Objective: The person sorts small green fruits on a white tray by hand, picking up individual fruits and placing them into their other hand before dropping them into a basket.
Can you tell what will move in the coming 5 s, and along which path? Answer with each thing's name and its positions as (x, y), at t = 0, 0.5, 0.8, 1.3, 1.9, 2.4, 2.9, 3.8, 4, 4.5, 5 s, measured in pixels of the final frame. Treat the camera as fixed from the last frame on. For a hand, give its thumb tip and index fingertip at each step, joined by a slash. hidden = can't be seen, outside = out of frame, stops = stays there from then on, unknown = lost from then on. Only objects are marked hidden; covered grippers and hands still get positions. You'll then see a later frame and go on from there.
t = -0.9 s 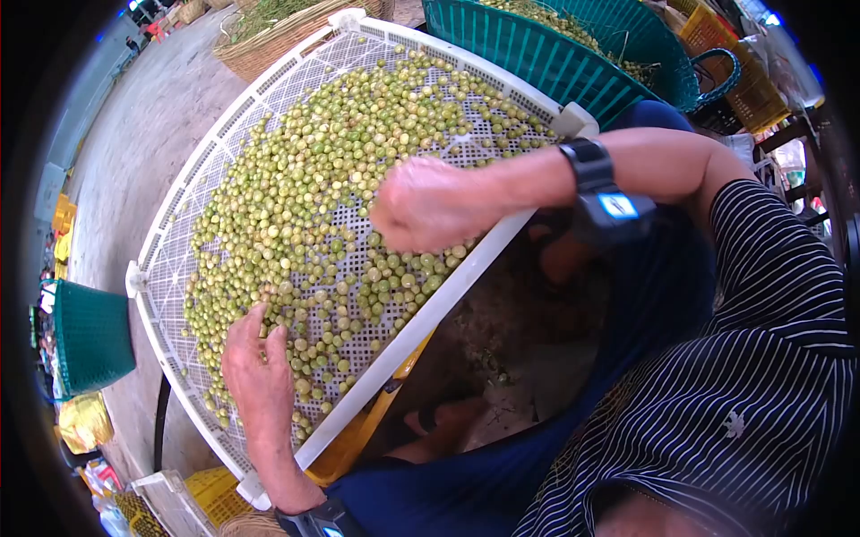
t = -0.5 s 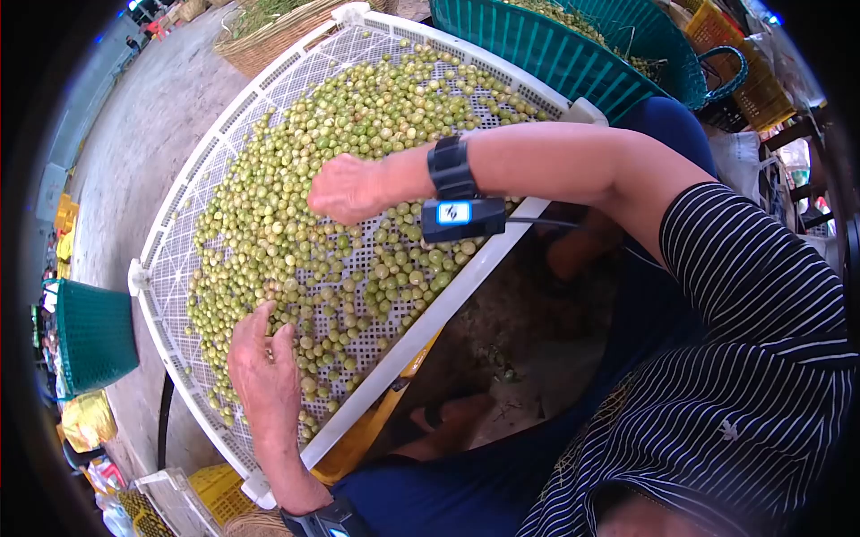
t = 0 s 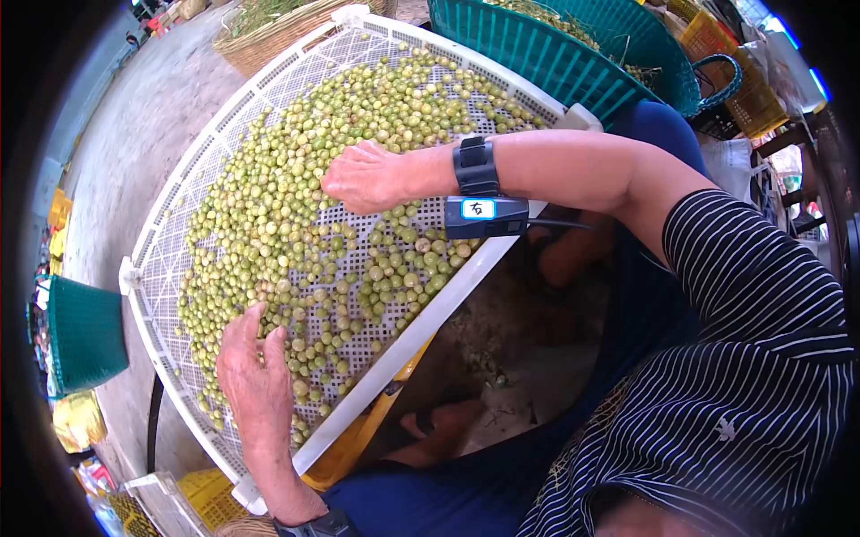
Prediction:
handful of small green fruits: hidden hidden hidden hidden (314, 327) (317, 344) (316, 327) (291, 350) (292, 345) (283, 350) (292, 362)
left hand: (273, 336)/(259, 312) (271, 337)/(257, 313) (277, 331)/(263, 307) (283, 327)/(269, 307) (268, 288)/(316, 285) (303, 302)/(324, 309) (284, 291)/(315, 298) (274, 309)/(288, 307) (282, 308)/(291, 307) (273, 315)/(286, 309) (279, 318)/(295, 319)
right hand: (356, 187)/(359, 188) (345, 192)/(346, 193) (355, 184)/(359, 184) (360, 217)/(365, 217) (296, 274)/(313, 262) (363, 179)/(360, 179) (312, 288)/(313, 281) (343, 186)/(348, 188) (336, 86)/(333, 88) (334, 89)/(338, 90) (329, 97)/(327, 97)

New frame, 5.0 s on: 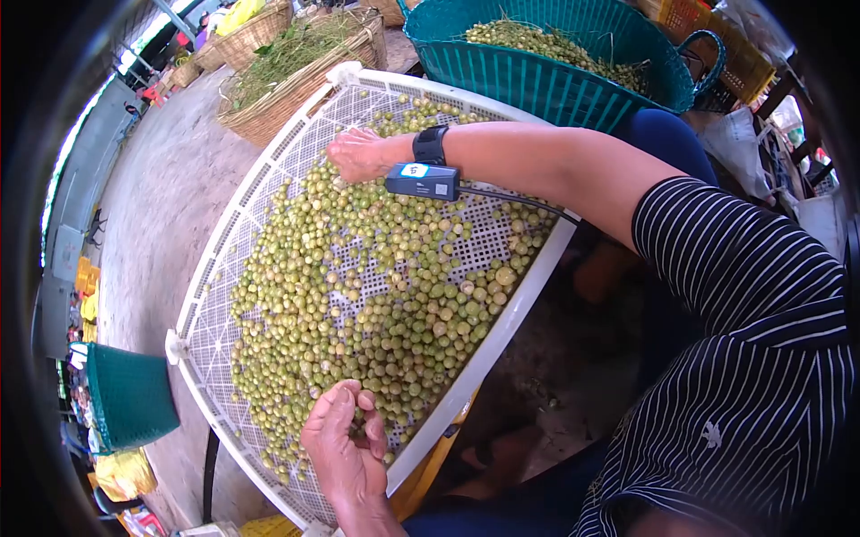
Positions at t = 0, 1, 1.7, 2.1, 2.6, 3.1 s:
handful of small green fruits: (357, 424) (361, 419) (361, 405) (388, 413) (380, 407) (378, 409)
left hand: (340, 389)/(355, 387) (344, 384)/(354, 383) (324, 376)/(359, 374) (373, 373)/(383, 373) (361, 371)/(374, 373) (361, 371)/(374, 374)
right hand: (344, 166)/(342, 166) (396, 264)/(390, 270) (348, 264)/(351, 264) (409, 150)/(405, 147) (392, 202)/(391, 205) (374, 168)/(370, 169)

